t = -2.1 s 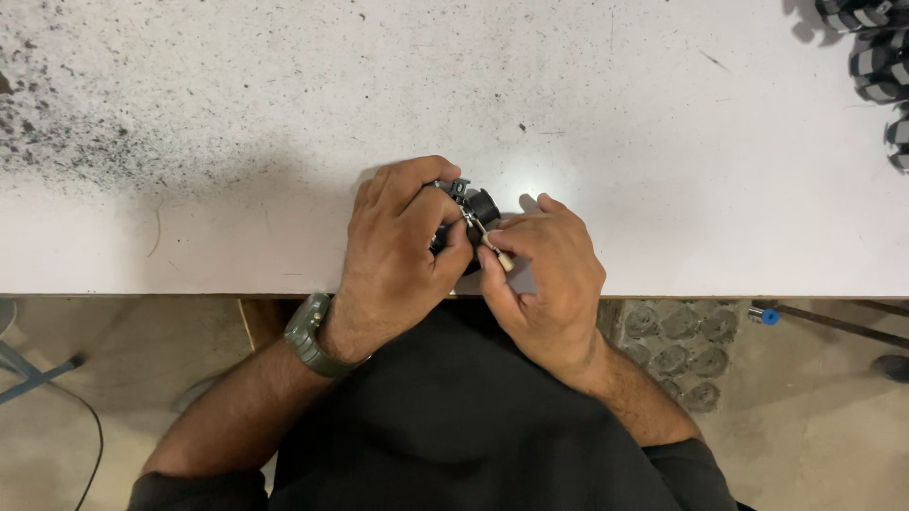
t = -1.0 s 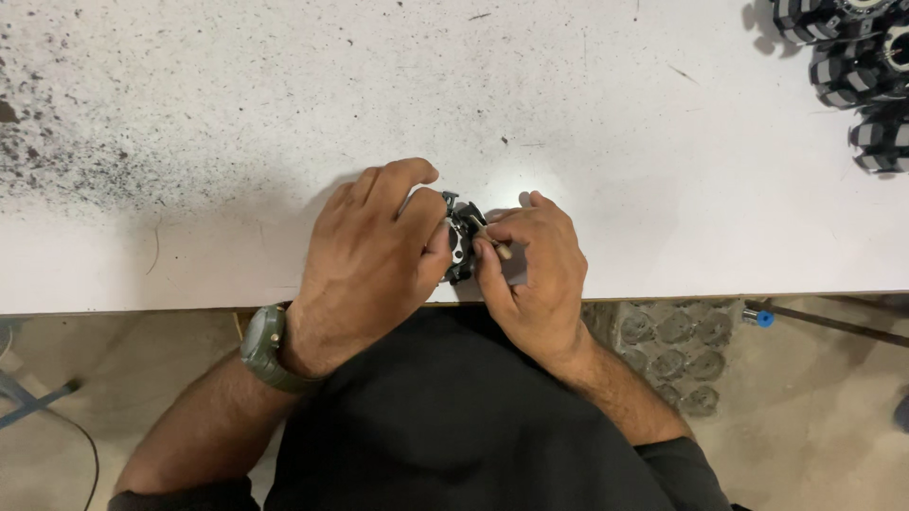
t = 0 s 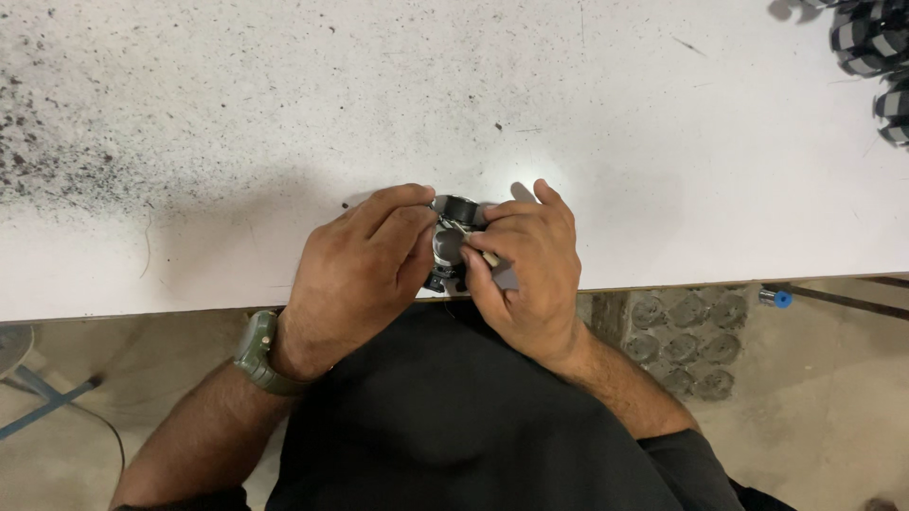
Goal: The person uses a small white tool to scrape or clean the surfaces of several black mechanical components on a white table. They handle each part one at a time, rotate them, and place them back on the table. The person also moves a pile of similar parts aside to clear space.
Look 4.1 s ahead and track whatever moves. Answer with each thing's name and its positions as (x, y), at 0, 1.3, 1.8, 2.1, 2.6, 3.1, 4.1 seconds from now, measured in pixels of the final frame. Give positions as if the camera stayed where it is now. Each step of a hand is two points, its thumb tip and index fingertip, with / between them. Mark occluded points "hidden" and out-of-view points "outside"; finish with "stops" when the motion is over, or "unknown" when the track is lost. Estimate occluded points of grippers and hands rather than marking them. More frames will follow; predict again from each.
small blade with white taped handle: (481, 251) (452, 234) (525, 235) (501, 242) (471, 270) (573, 217) (733, 120)
black stator with metal hub: (449, 246) (438, 247) (446, 262) (451, 260) (451, 258) (588, 216) outside
left hand: (429, 230)/(425, 216) (419, 249)/(413, 235) (437, 299)/(431, 259) (448, 297)/(446, 271) (212, 259)/(203, 254) (177, 259)/(165, 262) (88, 254)/(83, 247)
right hand: (466, 246)/(477, 241) (453, 247)/(453, 247) (517, 245)/(537, 235) (494, 248)/(506, 236) (474, 281)/(468, 277) (544, 267)/(555, 240) (659, 182)/(699, 130)

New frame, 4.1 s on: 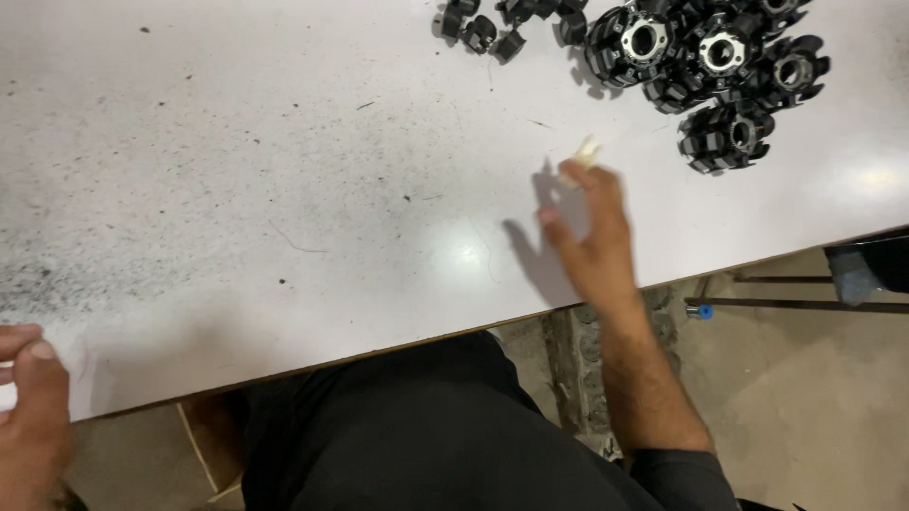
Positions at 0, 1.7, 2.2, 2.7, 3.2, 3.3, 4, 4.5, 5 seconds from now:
small blade with white taped handle: (582, 156) hidden outside outside (515, 7) (426, 105) (483, 225) (438, 245) (420, 280)
black stator with metal hub: hidden hidden hidden hidden outside outside (262, 229) (378, 275) (376, 294)
left hand: (44, 348)/(39, 342) (77, 295)/(57, 293) (75, 313)/(62, 317) (69, 292)/(62, 298) (66, 369)/(46, 366) outside (283, 266)/(241, 156) (389, 305)/(392, 271) (383, 296)/(373, 281)

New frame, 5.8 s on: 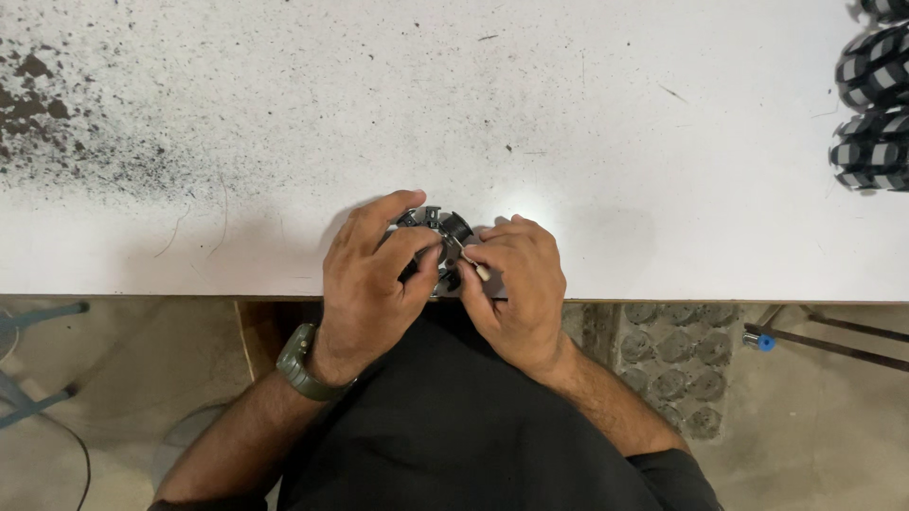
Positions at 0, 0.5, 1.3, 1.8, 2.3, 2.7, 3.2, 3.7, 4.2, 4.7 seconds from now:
left hand: (435, 250)/(430, 236) (442, 247)/(433, 238) (431, 257)/(423, 237) (431, 259)/(424, 248) (436, 246)/(425, 246) (432, 248)/(424, 245) (413, 248)/(396, 230) (416, 247)/(407, 229) (407, 258)/(412, 246) (420, 252)/(418, 236)

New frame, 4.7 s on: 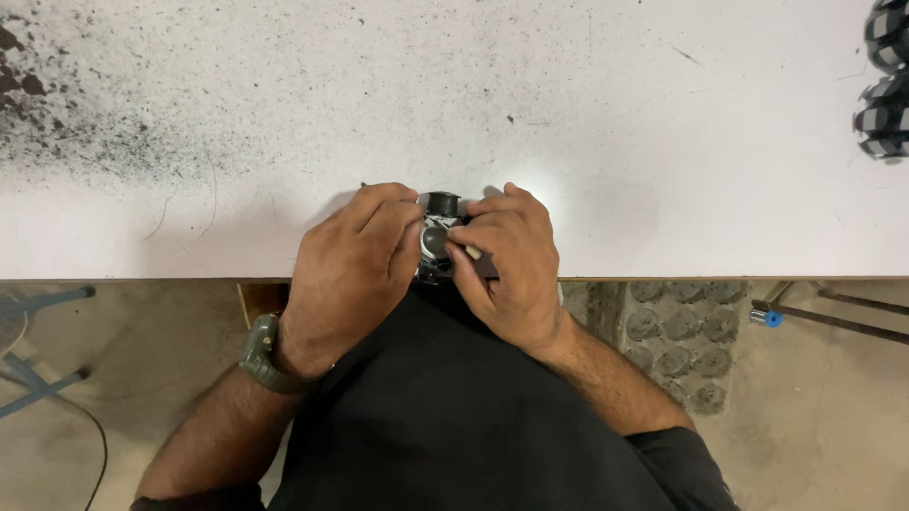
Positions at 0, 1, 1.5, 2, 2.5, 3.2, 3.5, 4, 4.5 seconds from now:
small blade with white taped handle: (464, 247) (534, 211) (614, 162) (606, 164) (602, 185) (490, 219) (479, 226) (474, 224) (473, 220)
black stator with metal hub: (438, 238) (508, 202) (644, 118) stops
black stator with metal hub: hidden hidden hidden hidden (411, 214) (432, 208) stops
left hand: (418, 226)/(415, 208) (394, 334)/(390, 325) (5, 157)/outside unknown
right hand: (447, 246)/(456, 235) (514, 202)/(524, 193) (604, 168)/(627, 154) (602, 172)/(621, 158) (592, 192)/(607, 180) (480, 221)/(490, 208) (468, 231)/(480, 216) (458, 224)/(468, 208) (461, 219)/(470, 207)

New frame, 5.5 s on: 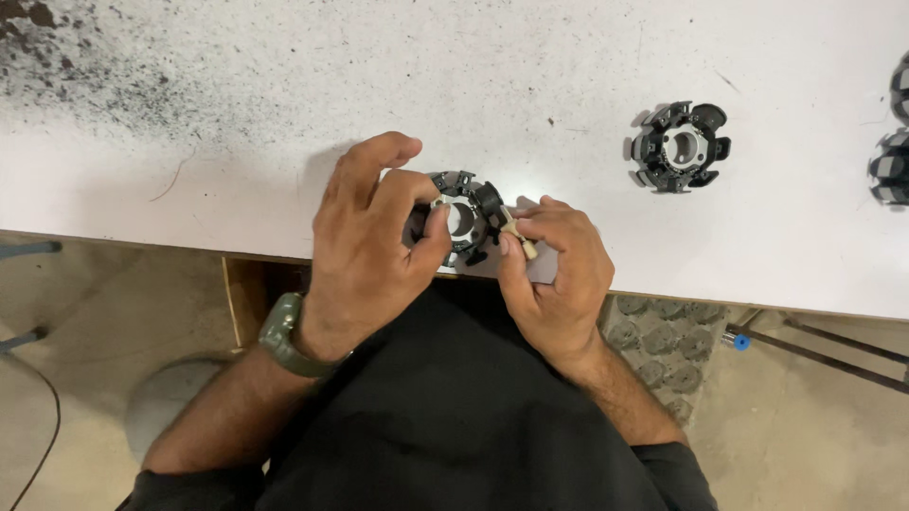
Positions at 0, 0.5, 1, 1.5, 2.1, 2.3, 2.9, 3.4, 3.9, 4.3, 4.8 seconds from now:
small blade with white taped handle: (518, 234) (522, 222) (522, 223) (508, 238) (482, 224) (515, 242) (646, 185) (650, 195) (507, 218) (503, 226) (485, 233)
black stator with metal hub: (456, 219) (463, 224) (461, 227) (472, 230) (472, 234) (483, 234) (614, 185) (616, 191) stops
black stator with metal hub: hidden hidden hidden hidden (90, 44) (90, 44) (434, 38) (447, 201) (443, 199) (442, 214) (441, 216)
left hand: (451, 212)/(435, 199) (456, 210)/(447, 197) (456, 214)/(461, 205) (463, 213)/(464, 198) (441, 227)/(442, 217) (442, 226)/(435, 210) (472, 91)/outside (487, 260)/(484, 118) (451, 211)/(452, 184) (448, 225)/(442, 205) (445, 215)/(444, 204)
right hand: (502, 228)/(519, 220) (507, 221)/(522, 212) (508, 223)/(518, 213) (494, 236)/(508, 225) (483, 233)/(493, 228) (500, 234)/(511, 224) (634, 184)/(652, 180) (637, 195)/(656, 195) (497, 222)/(509, 209) (491, 227)/(503, 218) (471, 233)/(485, 220)

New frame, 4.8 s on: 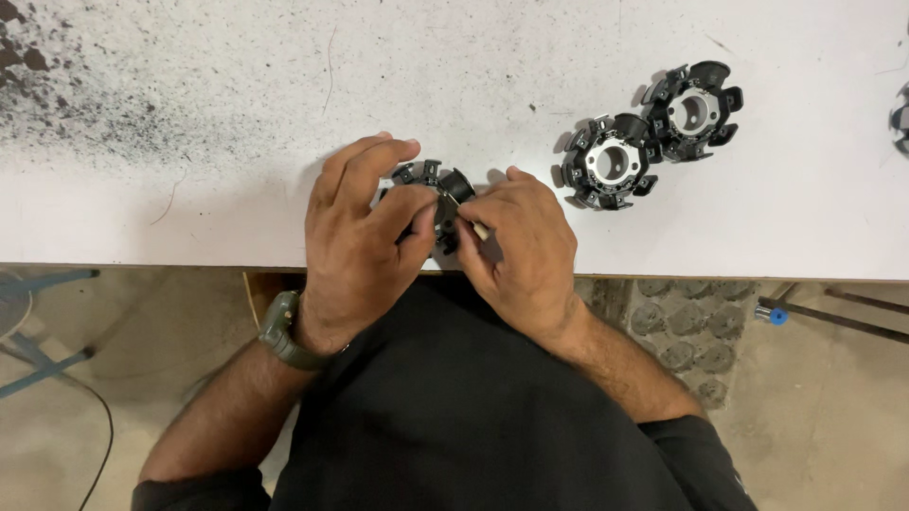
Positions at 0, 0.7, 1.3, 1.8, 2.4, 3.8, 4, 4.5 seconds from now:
small blade with white taped handle: (470, 220) (479, 216) (447, 209) (484, 215) (467, 228) (744, 200) (791, 196) (825, 217)
black stator with metal hub: (612, 160) (612, 160) (612, 160) (612, 160) (612, 160) (612, 160) (612, 160) (705, 161)
black stator with metal hub: (428, 207) (435, 203) (425, 211) (428, 211) (438, 217) (464, 214) (640, 188) (772, 130)
left hand: (430, 206)/(426, 194) (437, 204)/(428, 201) (429, 211)/(421, 206) (414, 194)/(410, 183) (421, 203)/(416, 191) (513, 260)/(485, 153) (637, 248)/(653, 130) (736, 208)/(815, 79)
right hand: (457, 222)/(467, 207) (466, 218)/(476, 206) (458, 226)/(453, 215) (470, 216)/(481, 205) (457, 233)/(463, 219) (735, 217)/(769, 215) (797, 215)/(818, 213) (825, 236)/(850, 231)

